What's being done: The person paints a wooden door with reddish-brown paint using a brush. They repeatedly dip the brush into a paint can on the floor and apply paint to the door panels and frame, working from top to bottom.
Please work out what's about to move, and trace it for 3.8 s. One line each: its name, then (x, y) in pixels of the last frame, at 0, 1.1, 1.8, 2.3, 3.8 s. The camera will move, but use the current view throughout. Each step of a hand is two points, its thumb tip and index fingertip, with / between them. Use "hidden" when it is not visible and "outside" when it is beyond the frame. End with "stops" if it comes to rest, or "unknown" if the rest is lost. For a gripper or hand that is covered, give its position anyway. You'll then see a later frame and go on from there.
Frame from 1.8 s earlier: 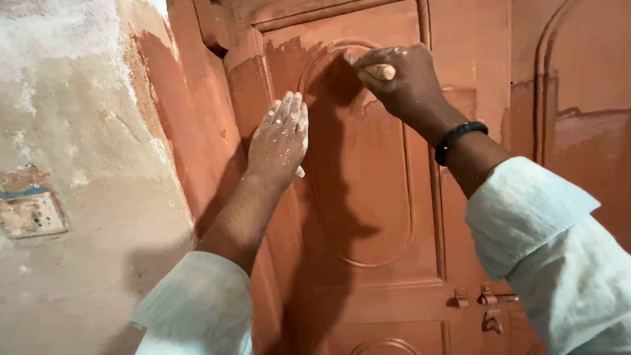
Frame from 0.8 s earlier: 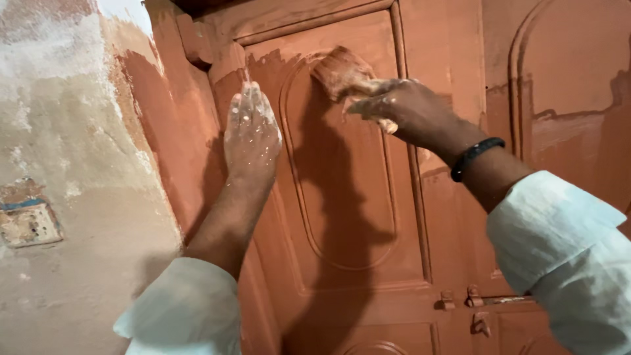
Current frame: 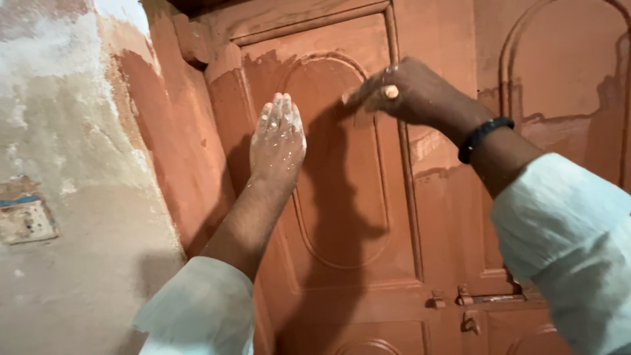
wooden-handled paintbrush: (363, 99) (314, 51) (328, 56) (400, 112) (289, 92)
left hand: (293, 133)/(290, 103) (274, 123)/(271, 88) (269, 127)/(268, 88) (278, 129)/(276, 94) (245, 124)/(240, 87)
right hand: (361, 102)/(358, 100) (316, 65)/(314, 52) (328, 62)/(331, 52) (396, 81)/(410, 85) (300, 93)/(293, 91)

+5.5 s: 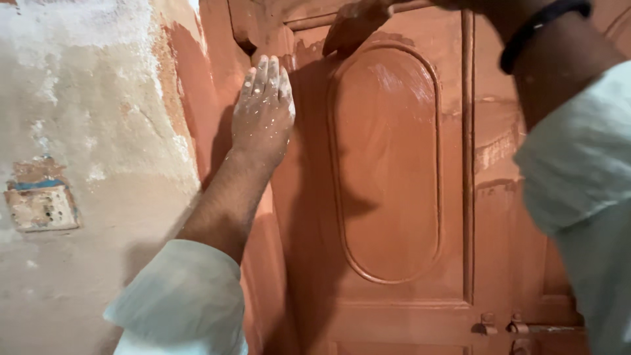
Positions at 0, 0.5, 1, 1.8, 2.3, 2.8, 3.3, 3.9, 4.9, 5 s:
wooden-handled paintbrush: (373, 14) (458, 28) (472, 16) (351, 50) (494, 54) (386, 60) (376, 249) (394, 108) (477, 107) (480, 141)
left hand: (278, 111)/(279, 65) (309, 108)/(311, 67) (303, 107)/(307, 61) (265, 110)/(266, 60) (306, 115)/(310, 70) (279, 119)/(283, 72) (311, 194)/(314, 124) (320, 147)/(328, 105) (368, 209)/(376, 131) (371, 209)/(378, 132)
right hand: (368, 23)/(366, 26) (461, 17)/(469, 22) (491, 3)/(490, 10) (350, 50)/(352, 48) (521, 33)/(519, 42) (384, 60)/(382, 60) (382, 252)/(367, 248) (400, 132)/(396, 127) (497, 137)/(483, 129) (497, 171)/(481, 160)

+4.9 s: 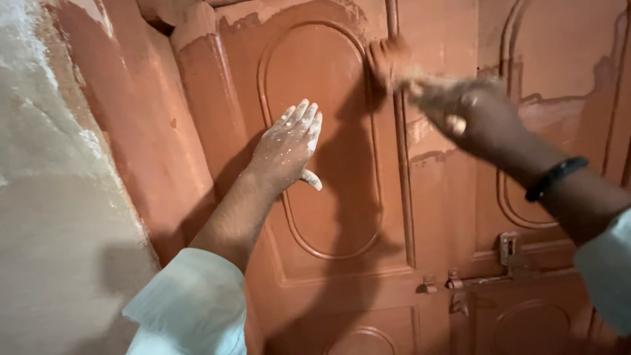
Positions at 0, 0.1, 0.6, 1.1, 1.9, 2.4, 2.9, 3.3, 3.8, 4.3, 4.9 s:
wooden-handled paintbrush: (408, 83) (413, 115) (409, 207) (402, 143) outside outside outside outside outside outside (517, 346)
left hand: (315, 190)/(315, 112) (318, 190)/(318, 112) (332, 196)/(331, 119) (334, 221)/(329, 147) outside outside outside outside outside outside outside/(364, 327)
right hand: (427, 111)/(415, 104) (430, 144)/(416, 134) (422, 208)/(406, 203) (423, 173)/(402, 166) outside outside outside outside outside outside outside

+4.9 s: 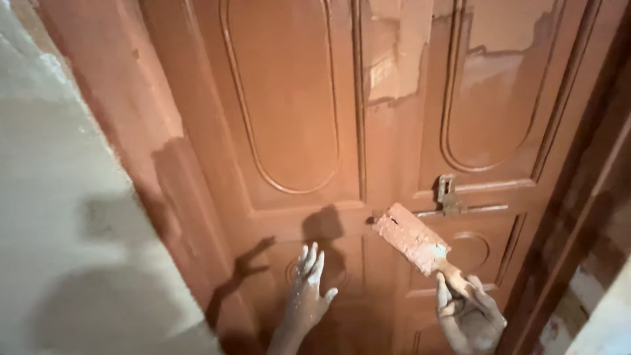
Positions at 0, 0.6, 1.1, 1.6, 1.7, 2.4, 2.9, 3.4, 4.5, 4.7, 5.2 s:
wooden-handled paintbrush: (440, 263) (452, 139) (444, 94) (462, 92) (458, 90) (454, 54) (400, 133) (430, 80) (449, 56) (420, 109) (431, 104)
left hand: (335, 291)/(321, 251) (343, 186)/(340, 142) (339, 147)/(339, 98) (342, 140)/(345, 95) (343, 139)/(345, 92) (340, 112)/(340, 59) (332, 82)/(339, 48) (327, 94)/(339, 59) (342, 92)/(357, 56) stops
right hand: (479, 287)/(471, 278) (482, 154)/(484, 144) (467, 102)/(466, 93) (485, 103)/(487, 92) (482, 102)/(483, 93) (463, 78)/(465, 65) (420, 154)/(401, 149) (439, 105)/(430, 93) (456, 97)/(447, 79) (443, 127)/(416, 121) (440, 122)/(426, 115)

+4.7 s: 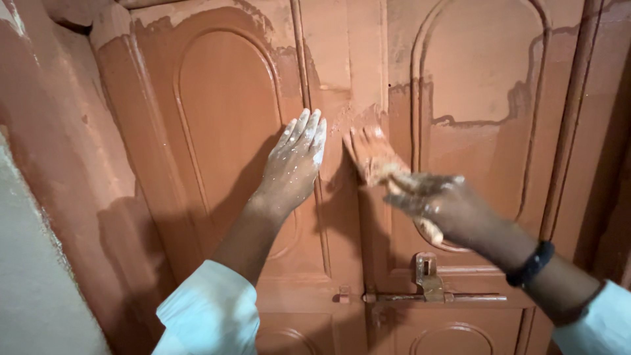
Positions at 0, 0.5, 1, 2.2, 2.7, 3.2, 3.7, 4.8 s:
wooden-handled paintbrush: (388, 177) (399, 174) (394, 161) (363, 120) (376, 165) (361, 66) (349, 63) (315, 71)
left hand: (309, 154)/(321, 120) (308, 156)/(320, 122) (300, 157)/(312, 122) (295, 117)/(307, 79) (292, 101)/(306, 62) (283, 103)/(299, 63) (272, 85)/(284, 48) (246, 93)/(261, 54)
right hand: (415, 199)/(383, 191) (409, 194)/(393, 185) (414, 193)/(386, 181) (388, 155)/(356, 144) (380, 170)/(367, 164) (371, 105)/(352, 88) (372, 104)/(347, 86) (316, 84)/(317, 73)

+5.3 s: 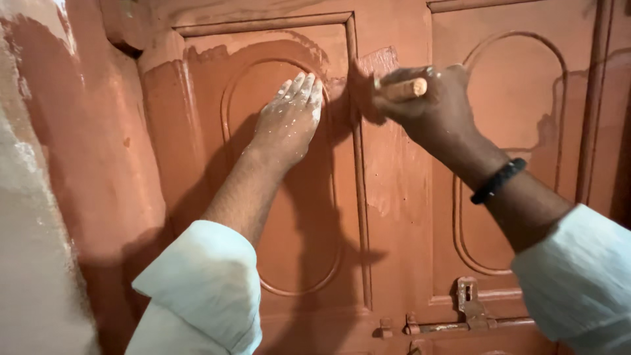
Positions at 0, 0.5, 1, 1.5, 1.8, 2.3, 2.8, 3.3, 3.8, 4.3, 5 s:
wooden-handled paintbrush: (381, 93) (376, 106) (370, 125) (373, 130) (390, 200) (397, 82) (403, 261) (444, 93) (443, 145) (435, 137) (485, 70)
left hand: (297, 119)/(315, 81) (298, 131)/(318, 91) (307, 120)/(322, 86) (304, 135)/(320, 93) (307, 134)/(321, 102) (315, 136)/(328, 105) (304, 148)/(317, 117) (327, 153)/(343, 121) (332, 146)/(354, 109) (346, 137)/(358, 106) (350, 138)/(368, 104)
right hand: (384, 87)/(385, 83) (373, 108)/(377, 108) (370, 130)/(376, 131) (374, 139)/(376, 130) (391, 203)/(388, 192) (405, 116)/(393, 96) (412, 265)/(403, 264) (457, 111)/(445, 101) (461, 157)/(440, 152) (451, 155)/(438, 145) (489, 86)/(487, 79)

